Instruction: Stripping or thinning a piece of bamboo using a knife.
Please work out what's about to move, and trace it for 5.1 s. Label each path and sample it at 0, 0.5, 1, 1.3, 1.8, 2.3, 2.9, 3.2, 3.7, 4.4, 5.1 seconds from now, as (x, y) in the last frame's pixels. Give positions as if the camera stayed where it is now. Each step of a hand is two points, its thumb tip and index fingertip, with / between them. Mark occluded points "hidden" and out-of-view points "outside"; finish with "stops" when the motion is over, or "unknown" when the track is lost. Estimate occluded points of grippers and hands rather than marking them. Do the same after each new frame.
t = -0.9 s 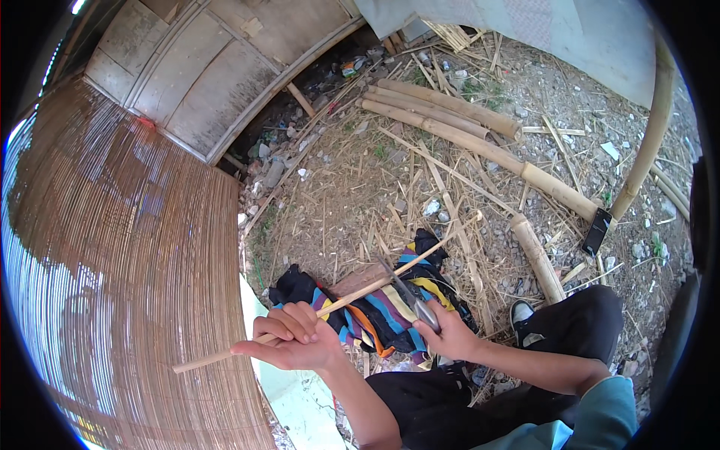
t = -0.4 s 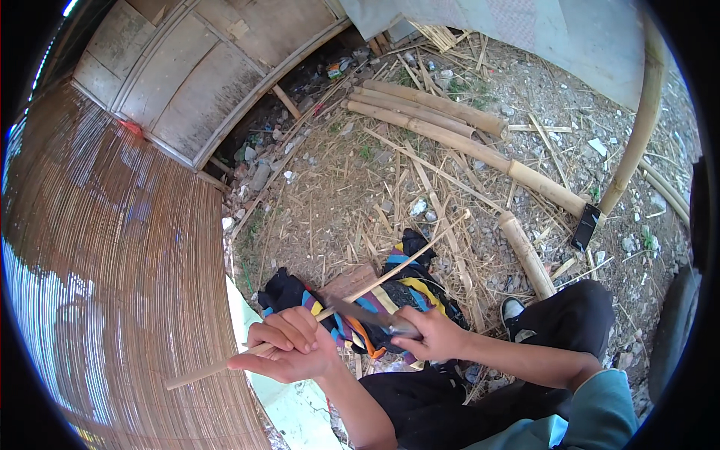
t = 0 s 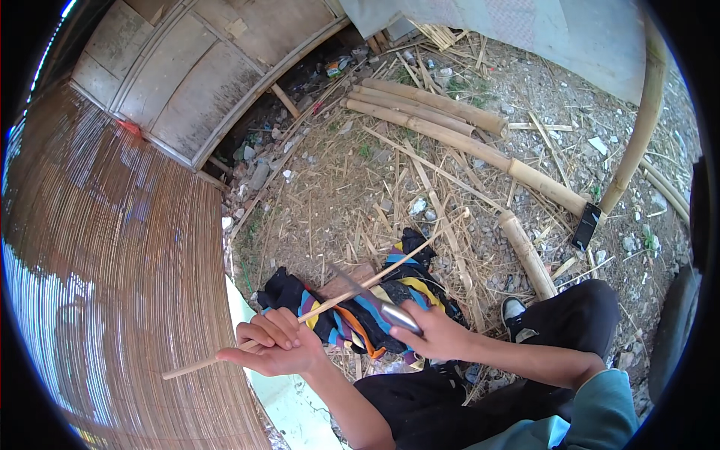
long thin bamboo strip: (328, 305) (332, 298) (338, 299) (343, 297) (336, 297) (335, 293) (334, 286) (331, 285) (330, 280) (315, 274) (319, 271)
knife with shiny metal handle: (380, 305) (382, 295) (419, 275) (415, 284) (386, 311) (387, 298) (401, 282) (450, 250) (465, 240) (467, 310) (475, 302)
left hand: (216, 353)/(268, 346) (217, 344)/(266, 340) (225, 346)/(277, 339) (228, 345)/(285, 339) (222, 347)/(273, 342) (219, 343)/(269, 336) (205, 339)/(254, 334) (204, 337)/(250, 333) (204, 327)/(247, 326) (237, 291)/(259, 283) (295, 240)/(326, 268)
right hand: (395, 329)/(401, 313) (395, 322)/(405, 308) (418, 292)/(430, 292) (416, 302)/(423, 292) (395, 331)/(398, 313) (396, 315)/(402, 302) (407, 291)/(419, 286) (445, 261)/(454, 261) (461, 253)/(470, 255) (458, 328)/(465, 327) (465, 317)/(473, 319)

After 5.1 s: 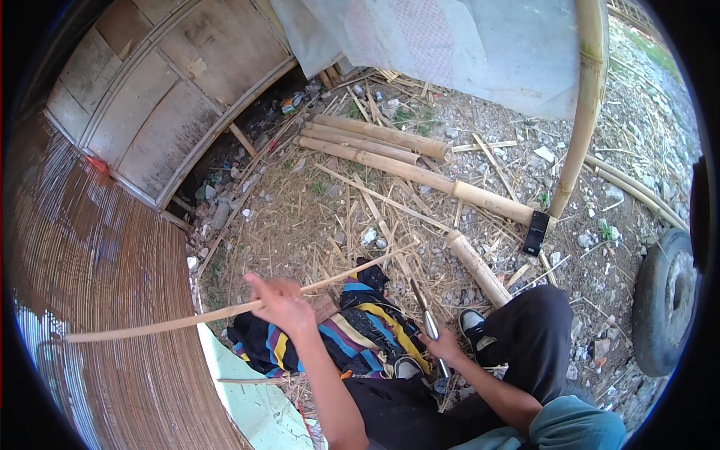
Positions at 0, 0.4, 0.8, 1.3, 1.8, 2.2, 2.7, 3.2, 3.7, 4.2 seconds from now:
long thin bamboo strip: (268, 301) (248, 328) (253, 332) (267, 329) (298, 320) (292, 327) (291, 328) (286, 327) (286, 325) (293, 319)
knife with shiny metal handle: (428, 318) (414, 333) (356, 325) (399, 313) (387, 314) (374, 323) (376, 324) (395, 317) (395, 315) (413, 315)
left hand: (245, 276)/(274, 299) (218, 302)/(245, 324) (213, 310)/(239, 331) (214, 312)/(243, 334) (205, 309)/(233, 332) (199, 316)/(223, 337) (198, 315)/(220, 339) (199, 316)/(223, 337) (199, 312)/(220, 332) (204, 304)/(226, 323)
right hand: (420, 333)/(429, 334) (409, 344)/(419, 345) (363, 336)/(368, 331) (396, 315)/(401, 320) (387, 320)/(387, 324) (376, 328)/(380, 333) (378, 329)/(382, 334) (392, 318)/(395, 329) (393, 317)/(398, 327) (408, 316)/(414, 328)

